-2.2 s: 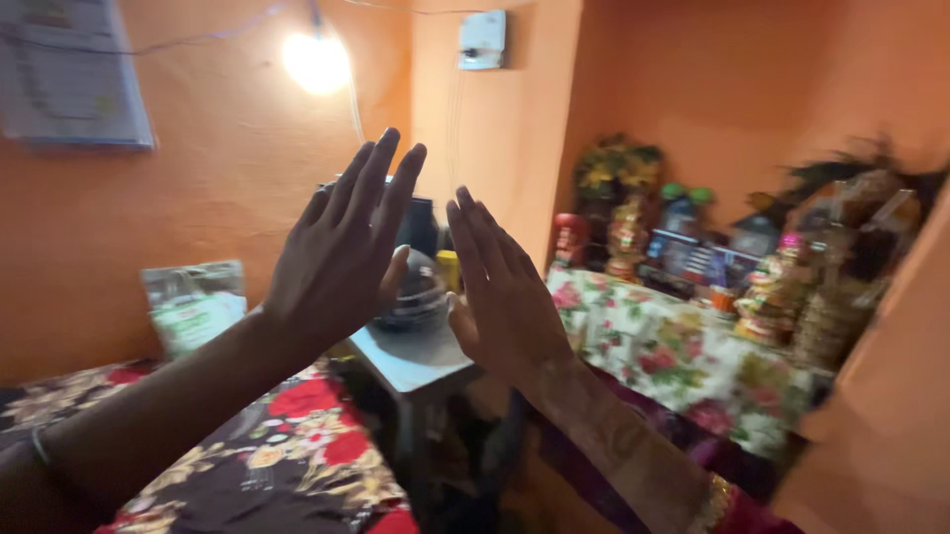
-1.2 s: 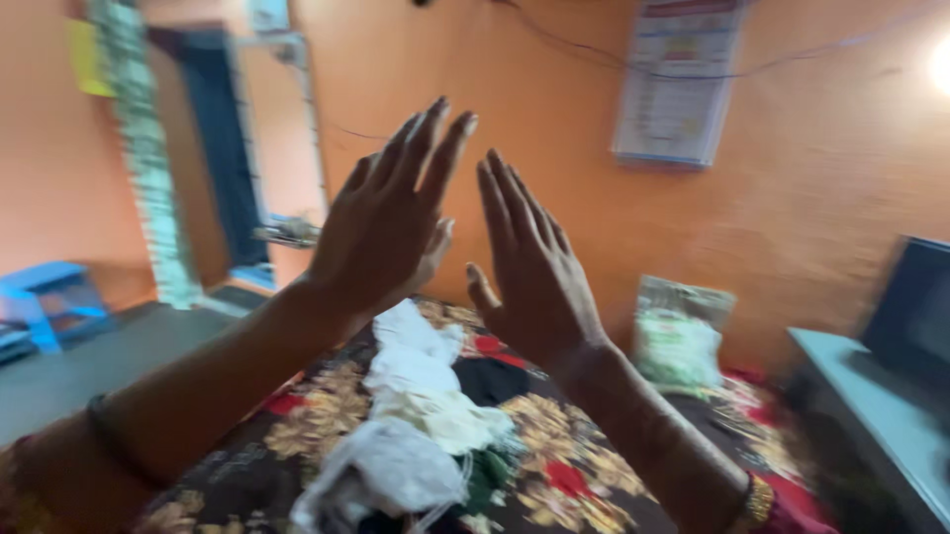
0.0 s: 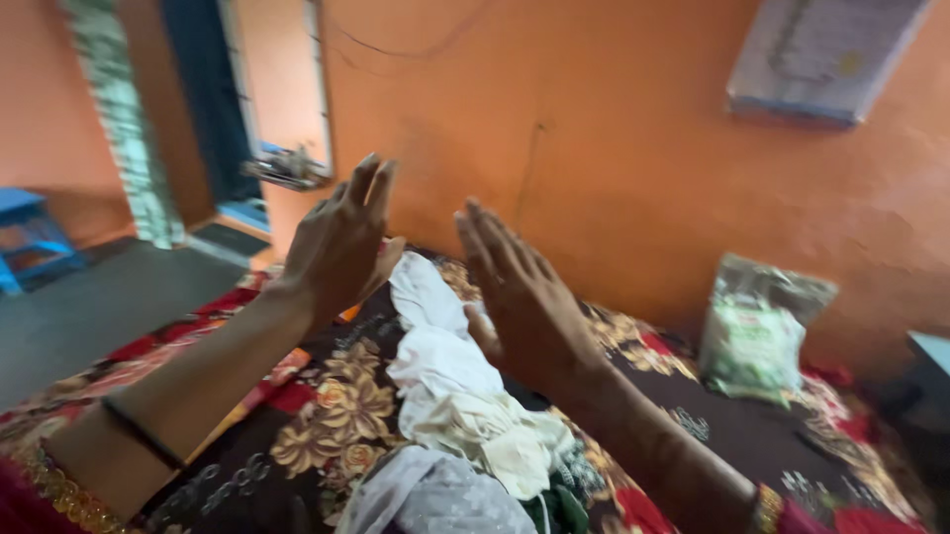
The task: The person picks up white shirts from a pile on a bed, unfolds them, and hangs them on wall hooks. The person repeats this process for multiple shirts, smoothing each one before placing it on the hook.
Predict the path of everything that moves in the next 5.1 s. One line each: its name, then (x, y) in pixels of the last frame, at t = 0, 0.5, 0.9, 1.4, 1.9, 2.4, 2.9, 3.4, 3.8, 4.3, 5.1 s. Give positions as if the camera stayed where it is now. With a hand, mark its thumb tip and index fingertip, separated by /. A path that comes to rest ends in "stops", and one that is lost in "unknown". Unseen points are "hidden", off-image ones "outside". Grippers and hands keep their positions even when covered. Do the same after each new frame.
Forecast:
cream dotted shirt: (487, 438) (487, 438) (487, 438) (454, 330) (395, 235) (417, 286) (421, 289) (419, 273) (399, 289) (411, 297) (389, 294)
left hand: (398, 245)/(386, 164) (383, 336)/(388, 288) (436, 395)/(412, 350) (452, 390)/(446, 384) (459, 265)/(452, 291) (401, 207)/(419, 232) (439, 296)/(447, 287) (399, 189)/(407, 185) (406, 234)/(414, 218) (466, 323)/(443, 312) (443, 243)/(436, 259)
right hand: (466, 307)/(470, 214) (463, 399)/(464, 339) (491, 444)/(500, 391) (469, 446)/(512, 403) (443, 355)/(489, 345) (528, 240)/(515, 258) (519, 252)/(518, 264) (532, 283)/(554, 278) (539, 287)/(536, 312) (507, 243)/(498, 242) (493, 287)/(493, 301)

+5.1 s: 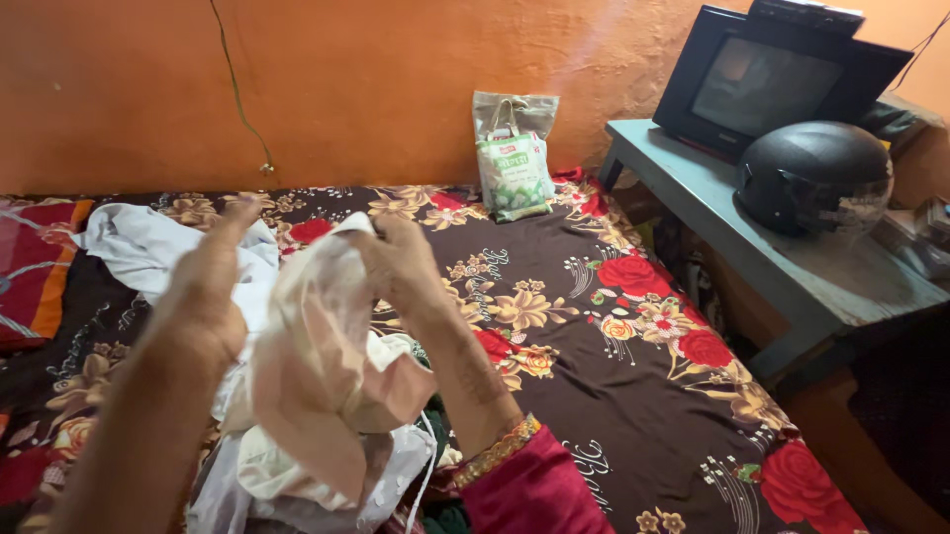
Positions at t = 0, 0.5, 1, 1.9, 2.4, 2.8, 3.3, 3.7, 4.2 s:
cream dotted shirt: (327, 363) (321, 362) (248, 330) (370, 220) (370, 233) (395, 227) (375, 253) (422, 288) (416, 310)
left hand: (248, 205)/(243, 230) (296, 235)/(317, 236) (228, 166)/(255, 152) (197, 53)/(205, 81) (280, 70)/(284, 99) (334, 101)/(305, 106) (262, 65)/(295, 87) (397, 228)/(370, 188) (422, 139)/(438, 150)
right hand: (349, 236)/(354, 252) (377, 197)/(361, 187) (312, 311)/(311, 294) (415, 105)/(461, 60) (262, 253)/(361, 192) (274, 230)/(392, 176) (409, 198)/(408, 217) (427, 100)/(406, 112) (533, 101)/(526, 98)

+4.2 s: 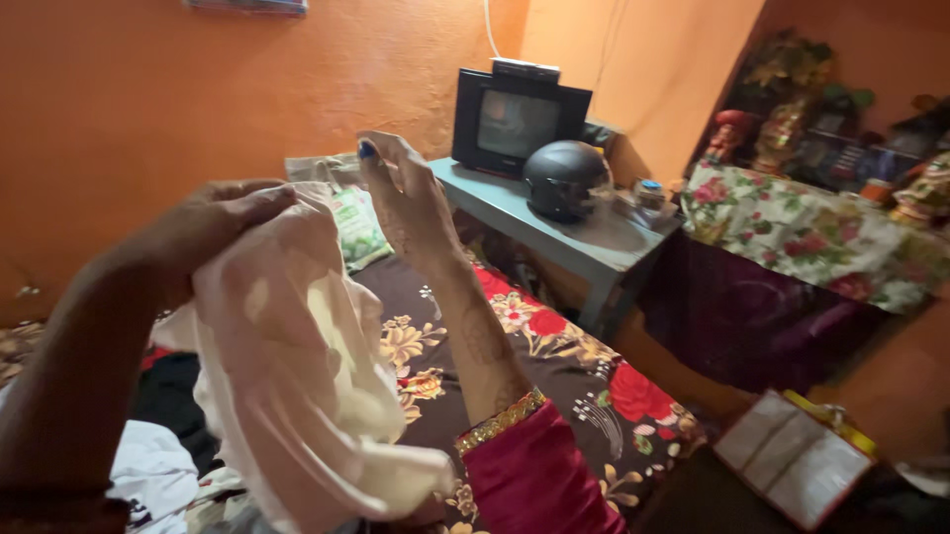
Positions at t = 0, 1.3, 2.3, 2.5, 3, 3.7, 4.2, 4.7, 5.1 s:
cream dotted shirt: (304, 356) (620, 321) (856, 398) (850, 359) (847, 315) outside outside outside outside
left hand: (270, 199)/(288, 206) (648, 121)/(636, 117) (828, 246)/(883, 236) (850, 232)/(842, 236) (914, 186)/(925, 202) outside outside outside outside
right hand: (362, 151)/(357, 148) (720, 187)/(733, 175) outside outside outside outside outside outside outside

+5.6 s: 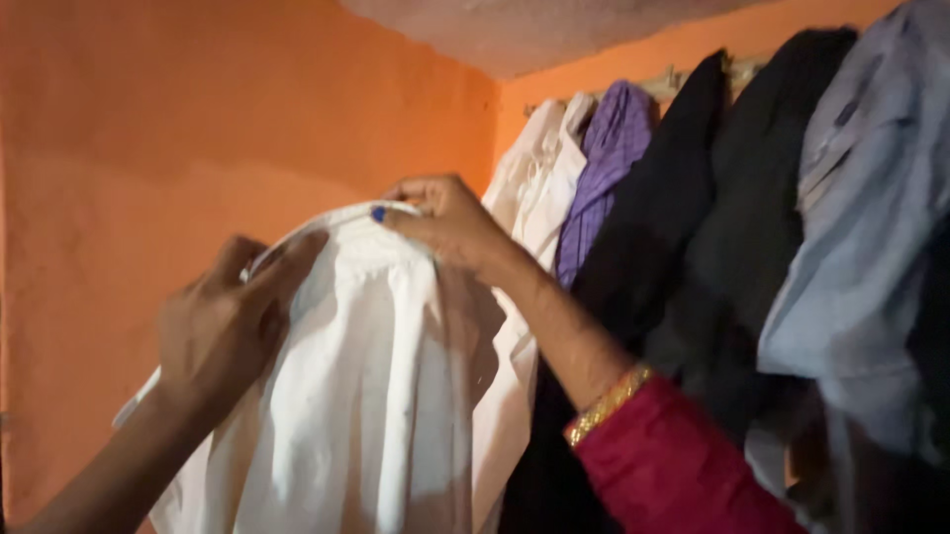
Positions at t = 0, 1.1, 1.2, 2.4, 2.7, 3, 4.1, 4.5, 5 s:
cream dotted shirt: (356, 386) (472, 304) (469, 304) (529, 231) (531, 220) (513, 208) (514, 208) (506, 212) (511, 219)
left hand: (276, 297)/(314, 243) (435, 253)/(464, 231) (433, 257)/(466, 235) (502, 163)/(520, 129) (505, 148)/(528, 113) (515, 126)/(531, 103) (520, 148)/(521, 138) (523, 152)/(523, 147) (520, 156)/(519, 155)
right hand: (377, 214)/(372, 213) (500, 251)/(499, 239) (502, 259)/(500, 248) (569, 154)/(549, 140) (566, 135)/(554, 128) (558, 123)/(555, 120) (548, 125)/(551, 125) (535, 127)/(552, 118) (538, 130)/(552, 118)

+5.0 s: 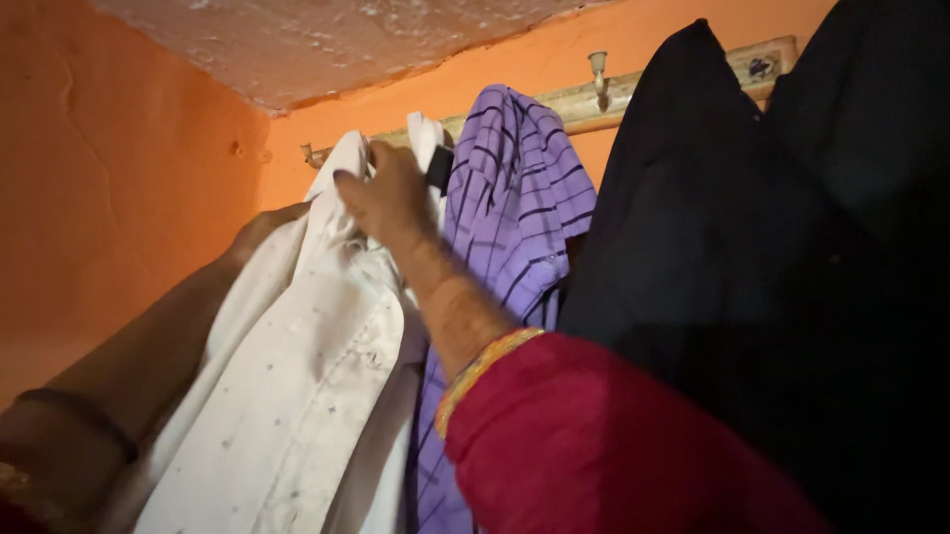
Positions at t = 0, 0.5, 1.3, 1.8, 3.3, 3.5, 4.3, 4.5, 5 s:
cream dotted shirt: (289, 363) (269, 383) (284, 405) (265, 450) hidden hidden hidden hidden hidden
left hand: (313, 223)/(313, 221) (317, 253)/(313, 235) (288, 298)/(307, 322) (271, 353)/(277, 365) unknown
right hand: (337, 178)/(368, 156) (309, 211)/(360, 175) (302, 258)/(398, 173) (270, 325)/(370, 211) unknown

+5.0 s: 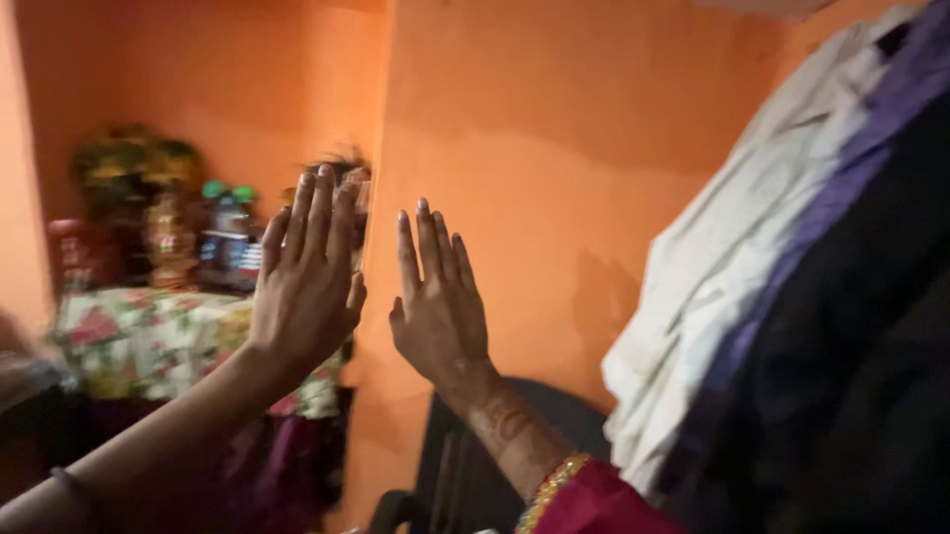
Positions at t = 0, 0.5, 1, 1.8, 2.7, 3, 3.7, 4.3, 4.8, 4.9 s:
left hand: (357, 274)/(338, 184) (127, 296)/(64, 176) unknown
right hand: (401, 300)/(407, 215) (206, 315)/(201, 205) outside unknown

